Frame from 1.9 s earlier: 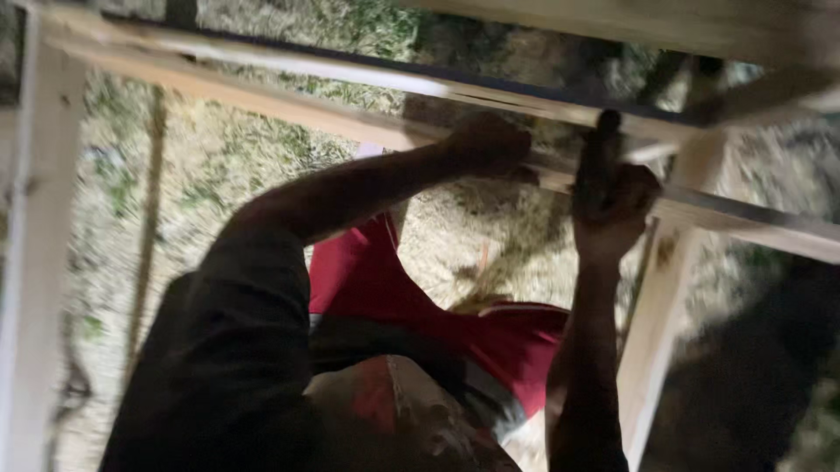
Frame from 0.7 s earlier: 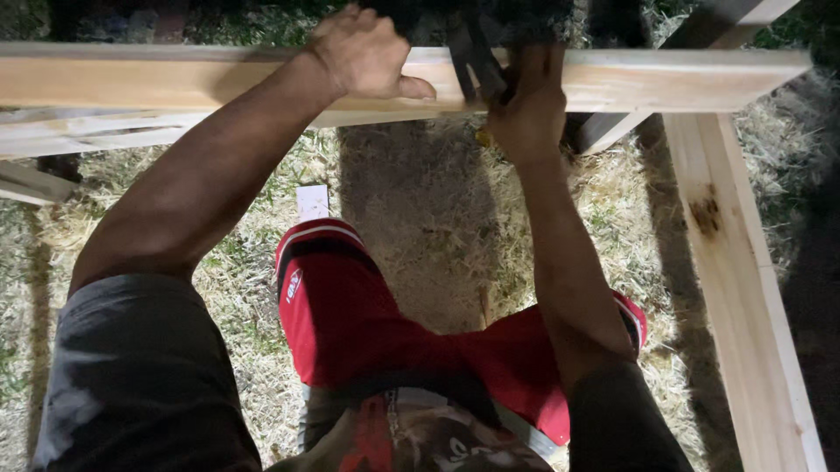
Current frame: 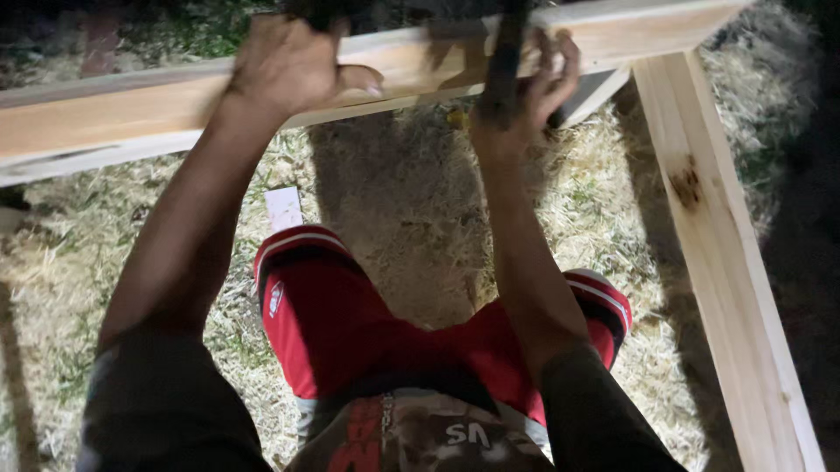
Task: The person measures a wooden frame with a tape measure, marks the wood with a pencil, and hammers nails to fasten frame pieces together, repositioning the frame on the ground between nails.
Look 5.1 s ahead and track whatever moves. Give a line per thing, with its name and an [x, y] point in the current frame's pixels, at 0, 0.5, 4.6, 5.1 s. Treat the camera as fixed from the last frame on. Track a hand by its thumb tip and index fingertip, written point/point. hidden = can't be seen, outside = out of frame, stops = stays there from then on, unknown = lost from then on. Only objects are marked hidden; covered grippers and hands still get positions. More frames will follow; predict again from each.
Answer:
claw hammer with black handle: [505, 63] [560, 108] hidden hidden
reddish wooden plank: [289, 89] [293, 89] [212, 27] [217, 28]
left hand: [376, 87]/[323, 43] [379, 70]/[324, 25] outside [133, 16]/outside
right hand: [506, 57]/[526, 36] [554, 68]/[535, 69] unknown

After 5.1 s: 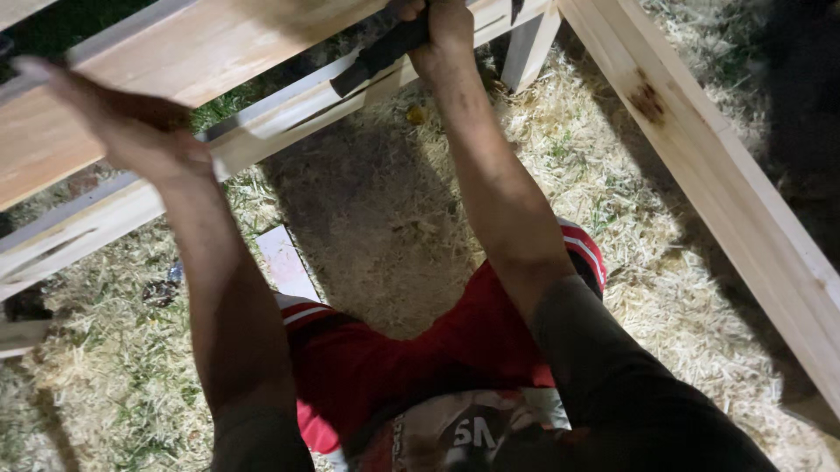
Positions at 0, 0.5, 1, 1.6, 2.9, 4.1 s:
claw hammer with black handle: hidden hidden [477, 58] [480, 47] [477, 34] [476, 30]
reddish wooden plank: [138, 81] [192, 63] [223, 53] [221, 51] [222, 43] [217, 45]
left hand: [48, 87]/outside [161, 13]/outside [175, 34]/outside [178, 28]/[179, 1] [174, 34]/[175, 0] [162, 34]/[152, 1]

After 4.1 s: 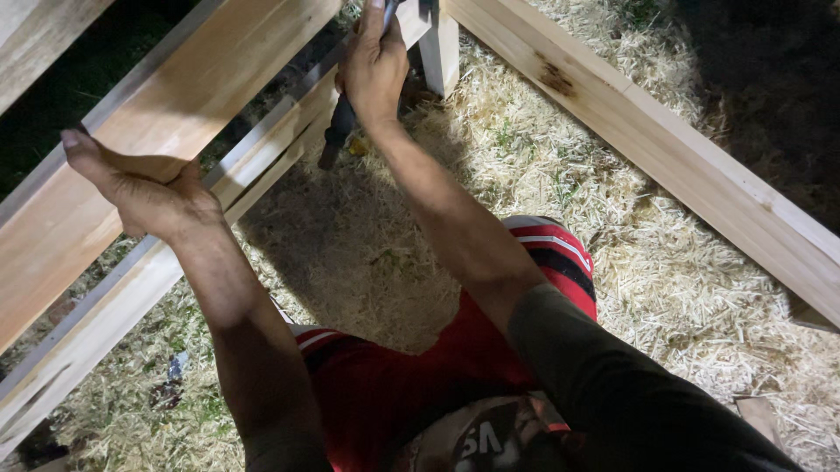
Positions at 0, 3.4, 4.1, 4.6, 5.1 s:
claw hammer with black handle: [367, 63] outside outside outside outside
reddish wooden plank: [131, 151] hidden [168, 137] [153, 152] [162, 153]
right hand: [375, 5]/[356, 27] outside outside outside outside

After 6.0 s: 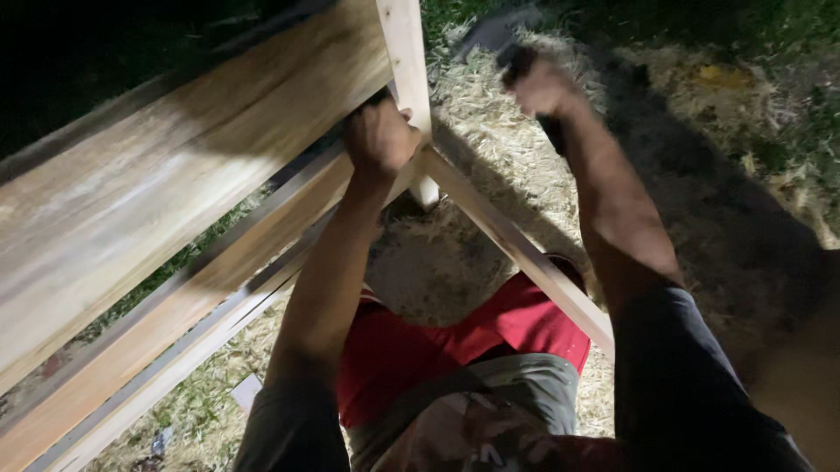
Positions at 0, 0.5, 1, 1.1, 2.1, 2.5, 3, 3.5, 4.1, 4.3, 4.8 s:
claw hammer with black handle: [528, 76] [546, 69] [529, 75] [544, 66] [519, 78] [497, 95] [526, 85] [521, 90] [504, 96] [498, 103] [483, 139]
reddish wooden plank: [184, 304] [179, 309] [181, 306] [179, 309] [183, 308] [186, 303] [177, 300] [177, 303] [175, 322] [175, 315] [173, 313]
left hand: [412, 126]/[402, 118] [412, 129]/[405, 117] [408, 124]/[399, 120] [410, 124]/[400, 115] [410, 126]/[400, 114] [411, 124]/[397, 120] [409, 123]/[394, 114] [407, 126]/[396, 121] [403, 126]/[385, 122] [414, 129]/[393, 123] [409, 122]/[379, 91]
right hand: [520, 85]/[524, 79] [538, 22]/[533, 34] [511, 65]/[510, 58] [519, 59]/[517, 45] [523, 56]/[525, 63] [491, 85]/[496, 84] [520, 56]/[521, 49] [497, 84]/[499, 71] [479, 93]/[478, 82] [459, 106]/[455, 97] [462, 124]/[461, 116]

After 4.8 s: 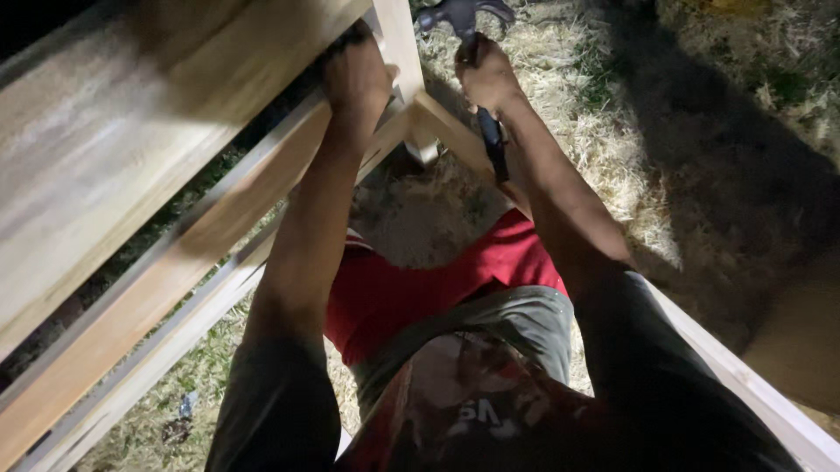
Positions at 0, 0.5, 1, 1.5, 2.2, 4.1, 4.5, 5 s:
claw hammer with black handle: [478, 73] [423, 143] [415, 137] [493, 44] [488, 50] [514, 39] [533, 29] [492, 61]
left hand: [398, 61]/[364, 29] [395, 60]/[374, 48] [393, 59]/[376, 46] [397, 72]/[378, 66] [398, 74]/[377, 66] [383, 63]/[369, 37] [391, 61]/[374, 41] [395, 64]/[379, 54]
right hand: [454, 58]/[453, 51] [401, 120]/[417, 113] [403, 107]/[423, 98] [476, 50]/[475, 40] [477, 46]/[481, 52] [489, 40]/[490, 40] [497, 33]/[498, 34] [489, 47]/[488, 46]

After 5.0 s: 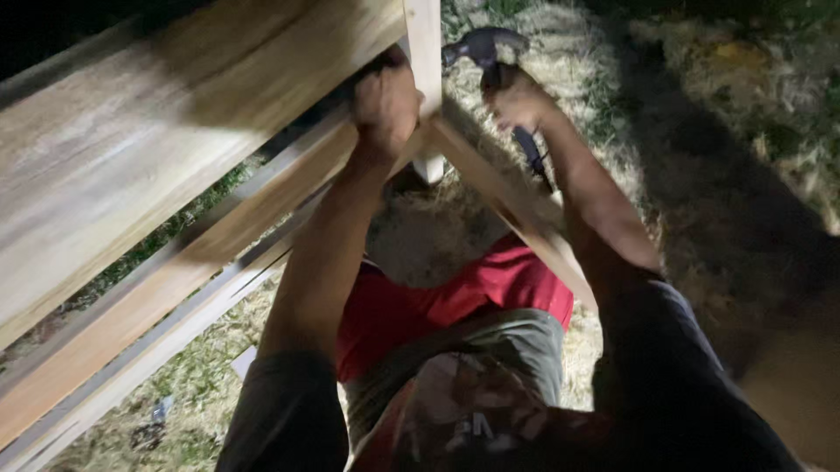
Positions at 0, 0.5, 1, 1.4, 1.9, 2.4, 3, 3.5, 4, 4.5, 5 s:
claw hammer with black handle: [507, 97] [544, 76] [528, 84] [527, 74] [523, 83] [489, 121] [325, 197] [189, 372] outside outside outside
reddish wooden plank: [171, 286] [161, 294] [164, 287] [156, 299] [163, 291] [194, 270] [148, 279] [198, 130] stops
left hand: [412, 90]/[397, 79] [414, 93]/[401, 81] [416, 96]/[399, 76] [411, 89]/[399, 72] [407, 89]/[398, 71] [405, 64]/[397, 44] [239, 207]/[218, 202] outside/[41, 458] outside outside outside
right hand: [504, 83]/[503, 82] [509, 78]/[509, 76] [497, 79]/[494, 76] [498, 81]/[496, 76] [499, 82]/[497, 77] [467, 112]/[468, 107] [308, 202]/[304, 197] [172, 388]/[167, 380] outside outside outside

